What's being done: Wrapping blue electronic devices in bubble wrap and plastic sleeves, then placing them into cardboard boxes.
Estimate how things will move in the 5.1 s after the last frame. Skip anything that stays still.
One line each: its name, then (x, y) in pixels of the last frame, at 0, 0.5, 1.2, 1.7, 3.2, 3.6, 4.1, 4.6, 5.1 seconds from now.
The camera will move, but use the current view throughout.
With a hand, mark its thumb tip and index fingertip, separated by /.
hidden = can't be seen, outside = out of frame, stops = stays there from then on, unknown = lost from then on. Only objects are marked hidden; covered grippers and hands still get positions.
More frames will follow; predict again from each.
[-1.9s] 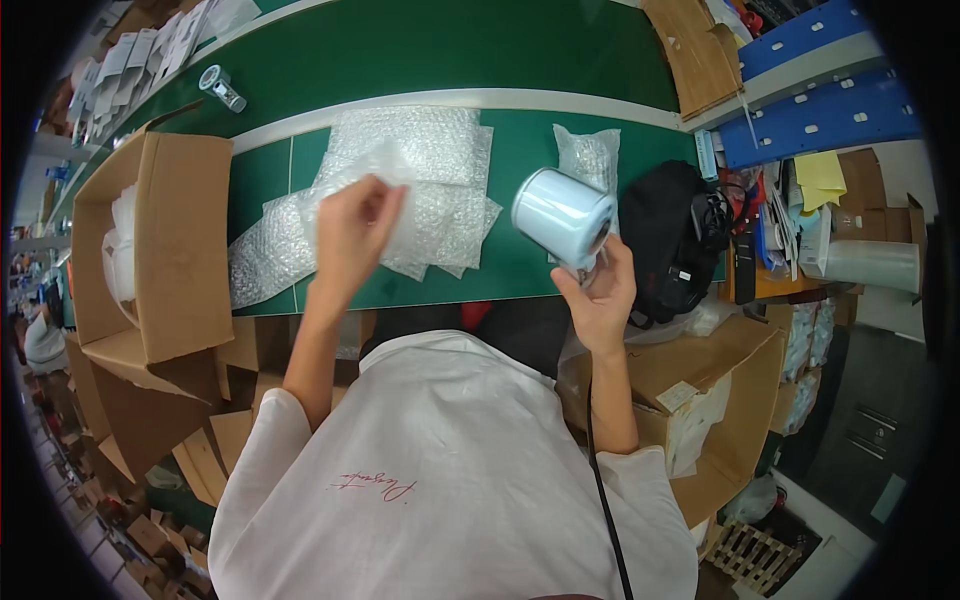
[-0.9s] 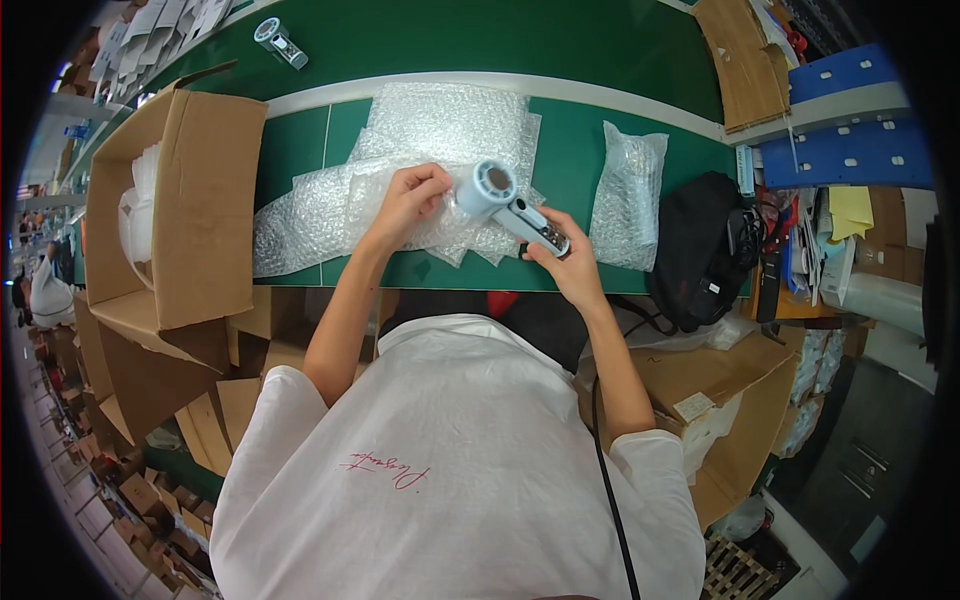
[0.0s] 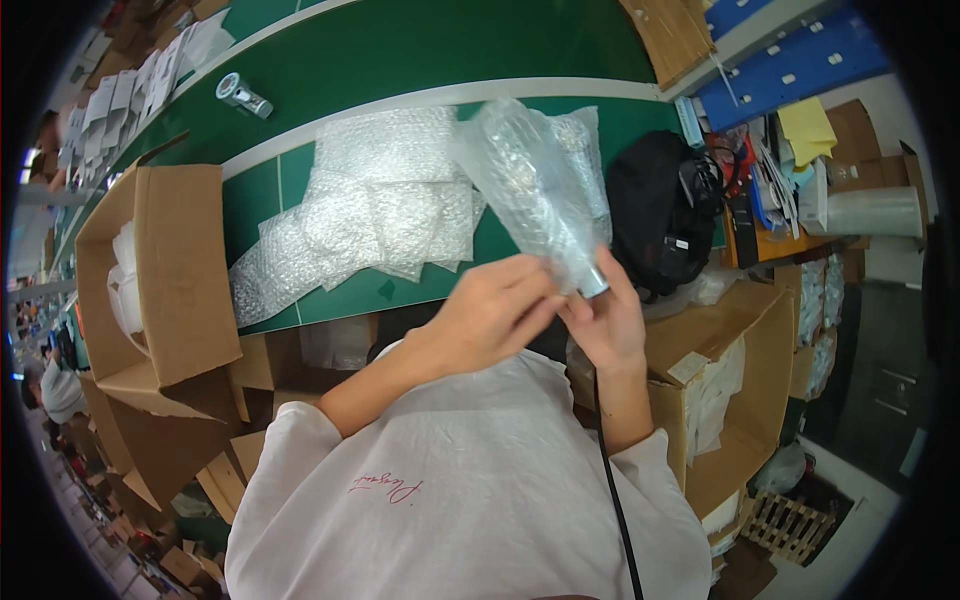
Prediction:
light blue handheld fan: (558, 232) (597, 283) (550, 170) (527, 192) (549, 175) stops
light blue handheld fan: (243, 96) (243, 96) (243, 96) (243, 96) (533, 229) (558, 280) (573, 270) (615, 266) (559, 244)
clear bubble wrap sleeve: (525, 183) (590, 295) (548, 170) (525, 193) (548, 176) stops
clear bubble wrap sleeve: (387, 144) (387, 144) (387, 144) (387, 144) (387, 144) (387, 144) (386, 140) (341, 179) (367, 228)
left hand: (545, 290)/(542, 293) (578, 277)/(572, 290) (471, 199)/(477, 198) (538, 253)/(519, 198) (498, 253)/(480, 176) (441, 179)/(422, 158) (409, 129)/(401, 138) (359, 224)/(354, 222) (424, 231)/(413, 237)
right hand: (602, 259)/(572, 234) (590, 305)/(636, 241) (592, 176)/(600, 172) (539, 267)/(548, 264) (531, 256)/(545, 202) (542, 307)/(567, 234) (552, 301)/(586, 226) (625, 301)/(581, 258) (580, 262)/(549, 246)

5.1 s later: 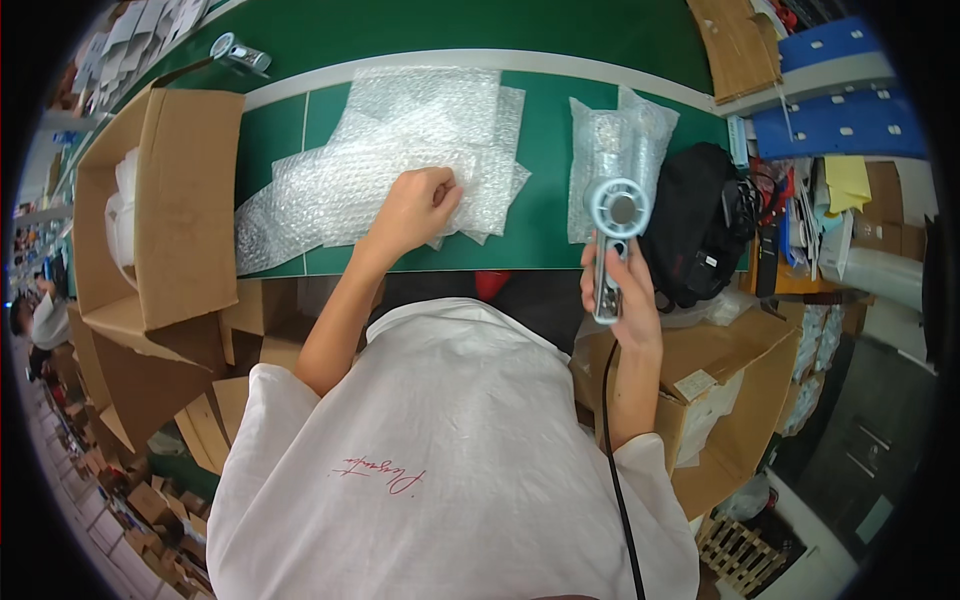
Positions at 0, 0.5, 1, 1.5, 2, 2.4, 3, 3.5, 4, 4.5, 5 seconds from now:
light blue handheld fan: (614, 240) (473, 190) (513, 216) (582, 254) (636, 291) (568, 284) (507, 205) (569, 160) (565, 167) (542, 144) (542, 144)
light blue handheld fan: (240, 55) (240, 55) (240, 55) (240, 55) (240, 55) (240, 55) (240, 55) (240, 55) (240, 55) (240, 55) outside
clear bubble wrap sleeve: (393, 183) (363, 182) (377, 181) (515, 158) (623, 287) (576, 292) (481, 200) (554, 167) (555, 171) (521, 134) (521, 134)
clear bubble wrap sleeve: (273, 228) (273, 228) (273, 228) (273, 228) (273, 228) (273, 228) (273, 228) (278, 228) (332, 183) (403, 176) (403, 176)
left hand: (452, 195)/(439, 200) (423, 181)/(421, 190) (495, 200)/(490, 204) (565, 271)/(558, 271) (615, 276)/(608, 286) (629, 307)/(619, 316) (606, 337)/(595, 328) (322, 213)/(308, 204) (352, 187)/(349, 185) (423, 33)/(398, 19) (397, 27)/(419, 11)
right hand: (617, 258)/(586, 235) (488, 209)/(475, 199) (506, 233)/(516, 173) (624, 258)/(573, 244) (688, 419)/(656, 306) (701, 334)/(625, 356) (596, 271)/(569, 258) (573, 205)/(602, 172) (592, 242)/(614, 214) (611, 270)/(623, 250) (600, 270)/(604, 246)

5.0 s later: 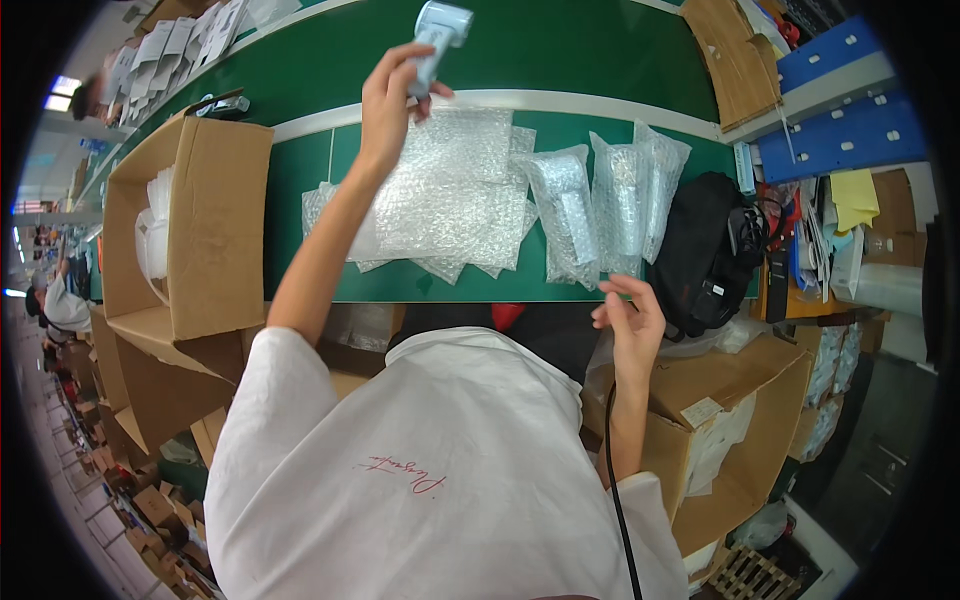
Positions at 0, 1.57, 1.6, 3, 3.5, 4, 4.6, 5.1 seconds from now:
light blue handheld fan: (434, 45) (534, 229) (521, 222) (459, 207) (446, 228) (499, 248) (553, 221) (596, 245)
clear bubble wrap sleeve: (427, 213) (388, 209) (383, 209) (376, 218) (376, 211) (386, 198) (477, 130) (571, 213)
left hand: (415, 70)/(436, 54) (438, 226)/(434, 226) (437, 226)/(434, 226) (427, 227)/(419, 239) (418, 207)/(413, 226) (488, 224)/(480, 232) (521, 241)/(505, 249) (535, 265)/(522, 273)
right hand: (608, 300)/(612, 276) (576, 255)/(537, 239) (564, 251)/(532, 234) (512, 232)/(500, 207) (482, 242)/(484, 222) (511, 264)/(519, 234) (575, 253)/(559, 222) (646, 275)/(583, 265)

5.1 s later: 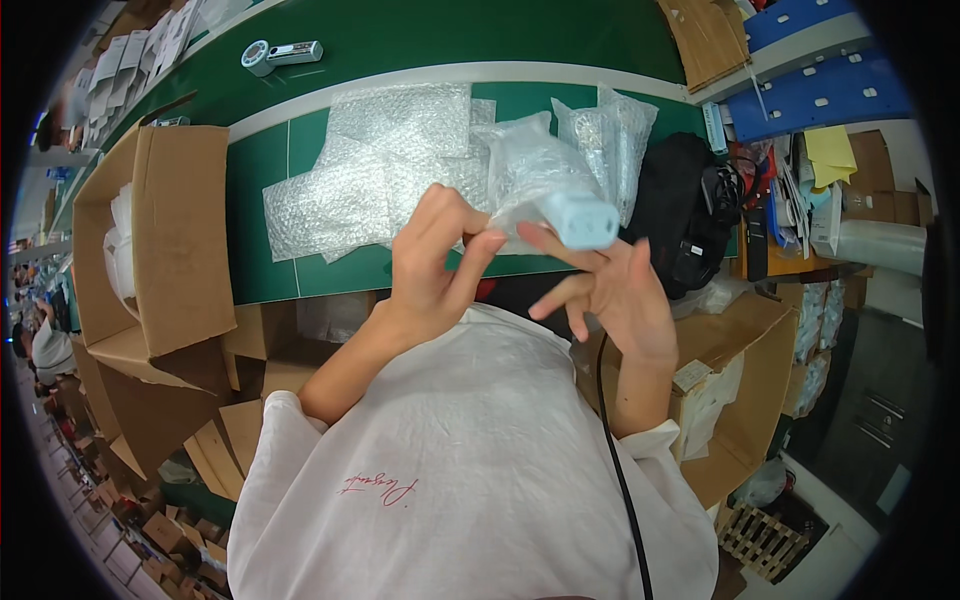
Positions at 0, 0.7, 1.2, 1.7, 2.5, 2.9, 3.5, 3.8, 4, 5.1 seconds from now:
light blue handheld fan: (519, 138) (534, 173) (548, 181) hidden hidden hidden hidden hidden hidden hidden
light blue handheld fan: (567, 210) (486, 209) (522, 152) (591, 169) (305, 431) (340, 452) (362, 452) (336, 452) (314, 445) hidden
clear bubble wrap sleeve: (516, 136) (529, 176) (549, 181) hidden hidden hidden hidden hidden hidden hidden
clear bubble wrap sleeve: (537, 180) (484, 197) (518, 149) (588, 171) (305, 431) (340, 452) (362, 452) (336, 452) (314, 445) hidden
left hand: (504, 239)/(491, 248) (462, 89)/(462, 123) (586, 217)/(609, 203) (648, 153)/(647, 131) (296, 427)/(295, 432) (320, 467)/(326, 471) (331, 456)/(334, 460) (310, 459)/(311, 462) (297, 446)/(296, 449) (377, 220)/(370, 226)
right hand: (623, 240)/(555, 234) (561, 247)/(575, 231) (607, 226)/(614, 218) (670, 145)/(669, 126) (534, 130)/(532, 115) (558, 134)/(557, 122) (556, 132)/(556, 122) (554, 133)/(555, 123) (553, 139)/(554, 129) (488, 37)/(493, 9)

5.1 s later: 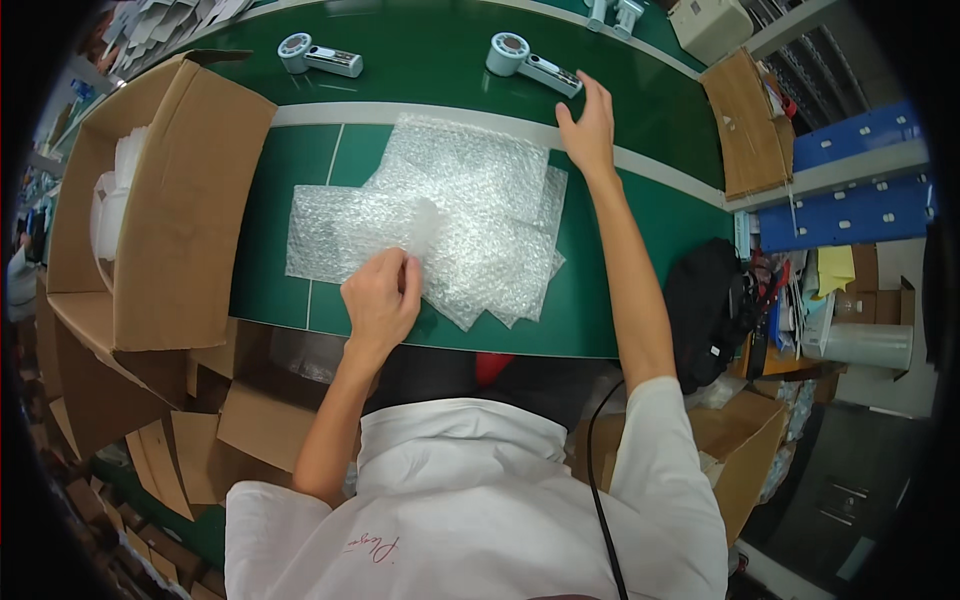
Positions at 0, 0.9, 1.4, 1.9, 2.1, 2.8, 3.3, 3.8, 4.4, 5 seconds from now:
light blue handheld fan: (531, 64) (551, 299) (544, 289) (493, 275) (490, 282) (565, 278) (632, 385) (649, 346) (674, 246) (650, 270)
clear bubble wrap sleeve: (357, 232) (357, 232) (382, 258) (370, 260) (370, 261) (503, 205) (560, 328) (645, 345) (670, 243) (649, 270)
left hand: (416, 267)/(407, 272) (415, 255)/(404, 267) (447, 287)/(432, 299) (438, 278)/(434, 290) (429, 270)/(429, 284) (505, 322)/(499, 329) (620, 385)/(608, 398) (535, 326)/(527, 325) (473, 304)/(464, 296) (473, 305)/(468, 311)
right hand: (565, 107)/(578, 80) (578, 280)/(587, 256) (576, 281)/(582, 253) (516, 312)/(525, 278) (512, 315)/(521, 282) (582, 309)/(581, 276) (613, 432)/(623, 345) (674, 330)/(686, 327) (690, 289)/(691, 281) (674, 178)/(674, 161)

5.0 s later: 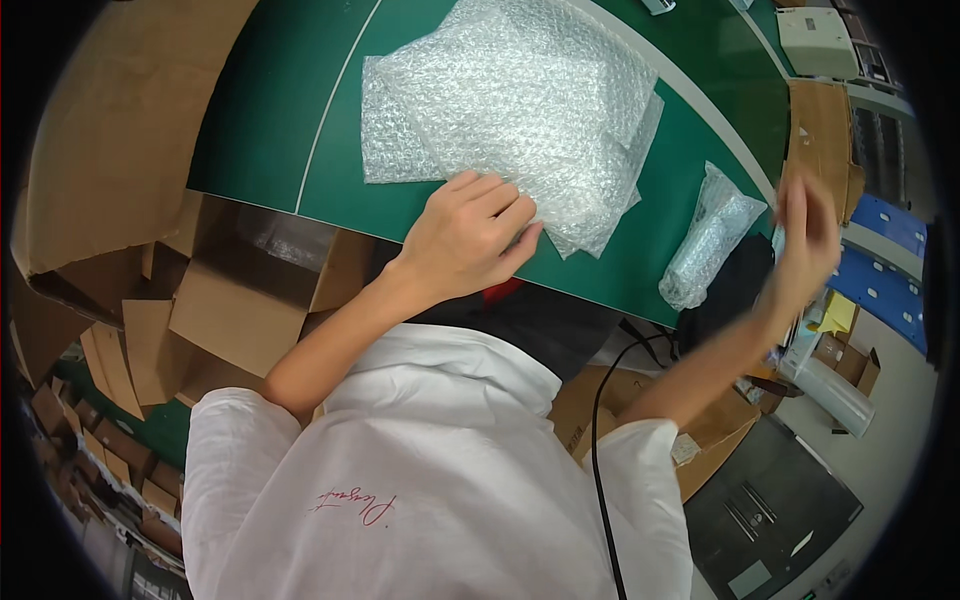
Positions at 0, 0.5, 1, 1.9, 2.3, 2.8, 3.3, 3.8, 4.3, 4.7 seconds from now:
light blue handheld fan: (657, 4) outside (671, 373) (557, 234) (559, 237) (632, 281) (735, 385) (768, 193) (692, 196) (689, 181)
clear bubble wrap sleeve: (502, 127) (502, 127) (501, 132) (488, 121) (522, 121) (634, 166) (737, 378) (749, 176) (685, 192) (686, 173)
left hand: (521, 219)/(515, 225) (520, 224)/(514, 229) (515, 223)/(506, 227) (496, 197)/(487, 203) (527, 205)/(517, 215) (616, 341)/(613, 350) (712, 384)/(696, 398) (535, 267)/(525, 275) outside outside
right hand: (783, 177)/(786, 160) outside (695, 293)/(720, 332) (560, 281)/(587, 241) (579, 288)/(602, 248) (680, 318)/(652, 271) (690, 388)/(719, 375) (775, 230)/(767, 222) (655, 260)/(659, 257) (647, 247)/(664, 239)

